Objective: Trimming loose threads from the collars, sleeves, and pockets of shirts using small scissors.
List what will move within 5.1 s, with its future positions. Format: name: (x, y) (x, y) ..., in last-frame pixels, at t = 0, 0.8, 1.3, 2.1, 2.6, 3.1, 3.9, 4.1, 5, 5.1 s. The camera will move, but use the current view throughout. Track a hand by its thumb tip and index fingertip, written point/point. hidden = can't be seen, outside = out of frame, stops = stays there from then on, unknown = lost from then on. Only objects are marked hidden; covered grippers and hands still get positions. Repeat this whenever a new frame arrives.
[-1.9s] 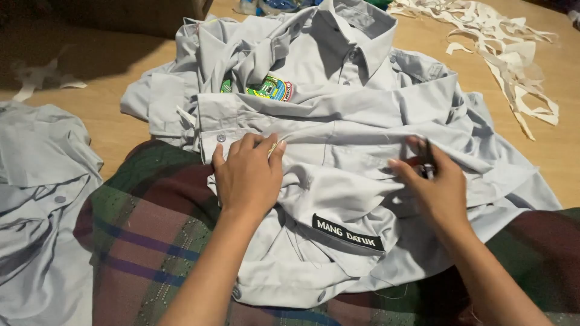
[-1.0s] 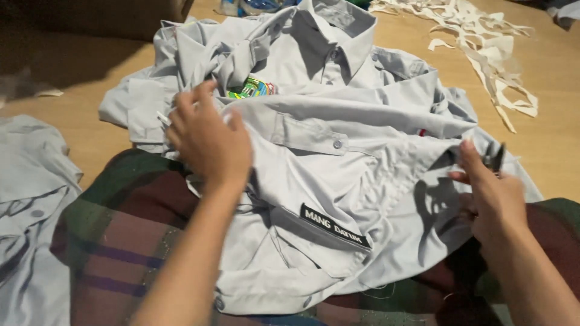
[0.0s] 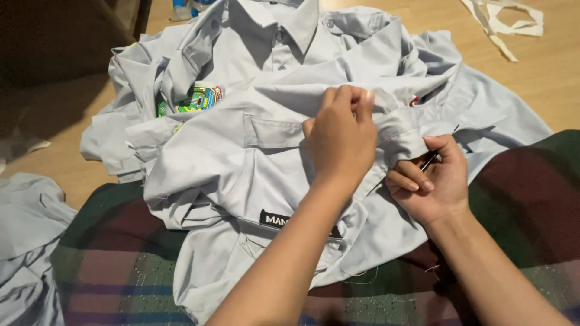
light grey uniform shirt with name tag: (299, 172) (285, 173) (293, 169) (295, 168) (322, 170) (338, 175) (351, 183) (349, 183) (345, 176) (344, 176)
small black thread snips: (430, 159) (413, 164) (411, 155) (410, 156) (419, 159) (420, 141) (418, 145) (418, 146) (416, 161) (419, 162)
left hand: (372, 97)/(365, 105) (384, 116)/(377, 113) (381, 107)/(377, 119) (381, 90)/(370, 105) (336, 101)/(332, 89) (317, 127)/(347, 72) (361, 106)/(352, 105) (365, 88)/(357, 94) (345, 129)/(370, 113) (339, 132)/(367, 114)
right hand: (435, 136)/(432, 155) (412, 142)/(416, 153) (414, 128)/(418, 155) (407, 123)/(408, 142) (412, 127)/(402, 128) (404, 130)/(408, 140) (401, 132)/(401, 145) (400, 132)/(399, 143) (421, 122)/(415, 142) (422, 126)/(416, 141)

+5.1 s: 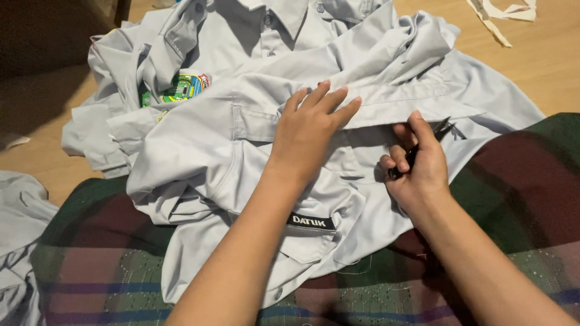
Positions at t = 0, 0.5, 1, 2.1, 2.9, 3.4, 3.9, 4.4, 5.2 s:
light grey uniform shirt with name tag: (340, 168) (343, 166) (342, 161) (327, 163) (320, 155) (307, 156) (300, 162) (310, 161) (329, 168)
small black thread snips: (417, 151) (429, 51) (538, 80) (481, 66) (521, 66) (505, 57) (342, 88) (361, 74) (382, 94)
left hand: (333, 121)/(362, 102) (330, 135)/(357, 107) (317, 128)/(337, 97) (296, 151)/(282, 135) (245, 100)/(217, 77) (208, 126)/(193, 74) (217, 127)/(206, 95) (230, 104)/(215, 77) (323, 122)/(322, 94)
right hand: (420, 113)/(414, 129) (403, 62)/(413, 59) (525, 68)/(524, 72) (448, 73)/(455, 60) (505, 38)/(486, 49) (477, 37)/(502, 24) (312, 98)/(315, 86) (334, 78)/(334, 91) (362, 93)/(363, 79)

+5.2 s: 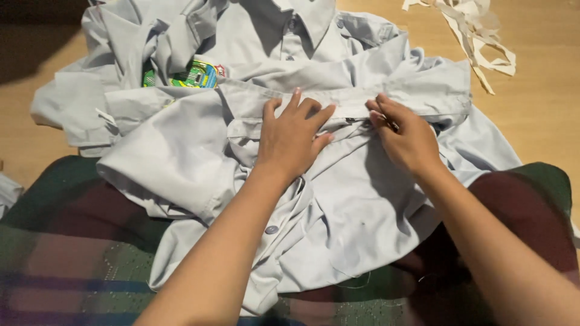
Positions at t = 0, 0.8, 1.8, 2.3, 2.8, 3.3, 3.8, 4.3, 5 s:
light grey uniform shirt with name tag: (326, 181) (333, 178) (344, 177) (340, 168) (341, 172) (344, 171) (337, 176) stops
small black thread snips: (388, 120) (419, 117) (471, 126) (475, 142) (475, 130) (497, 139) (486, 139) (473, 141) (466, 138)
left hand: (330, 137)/(333, 109) (354, 128)/(352, 107) (347, 132)/(361, 117) (331, 130)/(348, 117) (333, 130)/(348, 117) (335, 135)/(348, 119) (334, 134)/(348, 119) (336, 134)/(349, 121) (339, 133)/(350, 121)
right hand: (370, 116)/(371, 103) (398, 117)/(390, 108) (445, 114)/(446, 116) (492, 112)/(498, 126) (463, 105)/(456, 113) (504, 120)/(481, 119) (457, 124)/(467, 127) (458, 132)/(452, 138) (445, 130)/(443, 132)

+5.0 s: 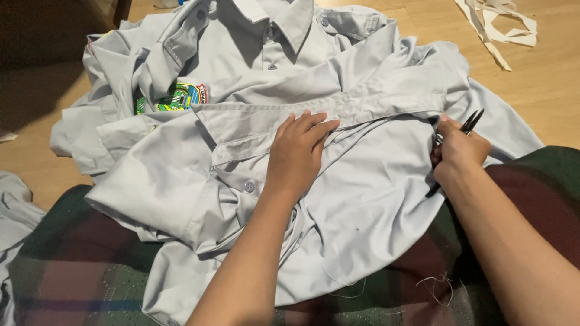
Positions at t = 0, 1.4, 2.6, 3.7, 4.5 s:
light grey uniform shirt with name tag: (335, 181) (333, 178) (316, 185) (304, 185) (254, 212)
small black thread snips: (469, 125) (493, 78) (478, 101) (381, 142) (211, 156)
left hand: (325, 137)/(335, 123) (306, 156)/(326, 137) (420, 113)/(419, 116) (194, 141)/(203, 149) (205, 169)/(204, 156)
right hand: (445, 119)/(443, 121) (484, 89)/(502, 66) (447, 109)/(448, 105) (347, 123)/(355, 118) (214, 162)/(202, 145)

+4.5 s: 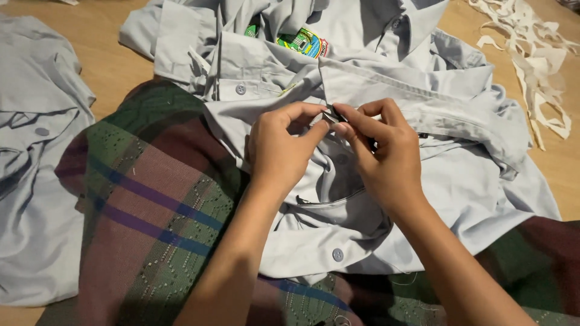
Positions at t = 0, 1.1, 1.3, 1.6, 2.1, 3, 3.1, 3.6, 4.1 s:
light grey uniform shirt with name tag: (349, 186) (361, 181) (361, 180) (357, 181) (357, 181) (357, 182) (356, 182) (352, 183) (348, 186)
small black thread snips: (339, 118) (347, 119) (347, 117) (351, 113) (341, 115) (358, 132) (357, 130) (339, 116) (335, 119)
left hand: (322, 126)/(323, 115) (328, 132)/(324, 119) (328, 131)/(325, 118) (326, 125)/(323, 113) (326, 129)/(323, 117) (308, 108)/(307, 109) (311, 106)/(312, 106) (315, 106)/(309, 108) (314, 99)/(302, 110)
right hand: (337, 124)/(336, 104) (343, 122)/(339, 109) (346, 119)/(339, 107) (350, 120)/(347, 108) (341, 114)/(337, 105) (340, 137)/(342, 116) (339, 136)/(339, 116) (338, 123)/(336, 106) (329, 129)/(329, 112)

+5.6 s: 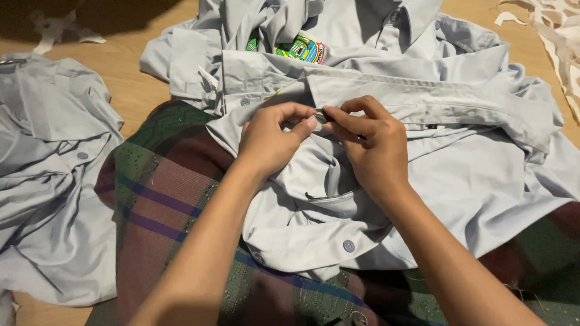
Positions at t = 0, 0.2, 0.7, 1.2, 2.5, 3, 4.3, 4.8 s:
light grey uniform shirt with name tag: (349, 179) (349, 179) (363, 174) (364, 175) (355, 179) (353, 181) (340, 183) (335, 184)
small black thread snips: (324, 116) (324, 115) (329, 108) (328, 110) (352, 124) (346, 125) (320, 125) (316, 124)
left hand: (310, 127)/(314, 119) (311, 126)/(313, 119) (312, 126)/(316, 118) (310, 127)/(316, 120) (315, 135)/(315, 110) (307, 129)/(308, 113) (300, 127)/(304, 132) (295, 131)/(295, 133)
right hand: (325, 126)/(326, 107) (327, 125)/(323, 110) (334, 112)/(323, 102) (328, 116)/(323, 108) (336, 130)/(336, 111) (332, 132)/(335, 114) (321, 126)/(315, 116) (323, 128)/(313, 114)

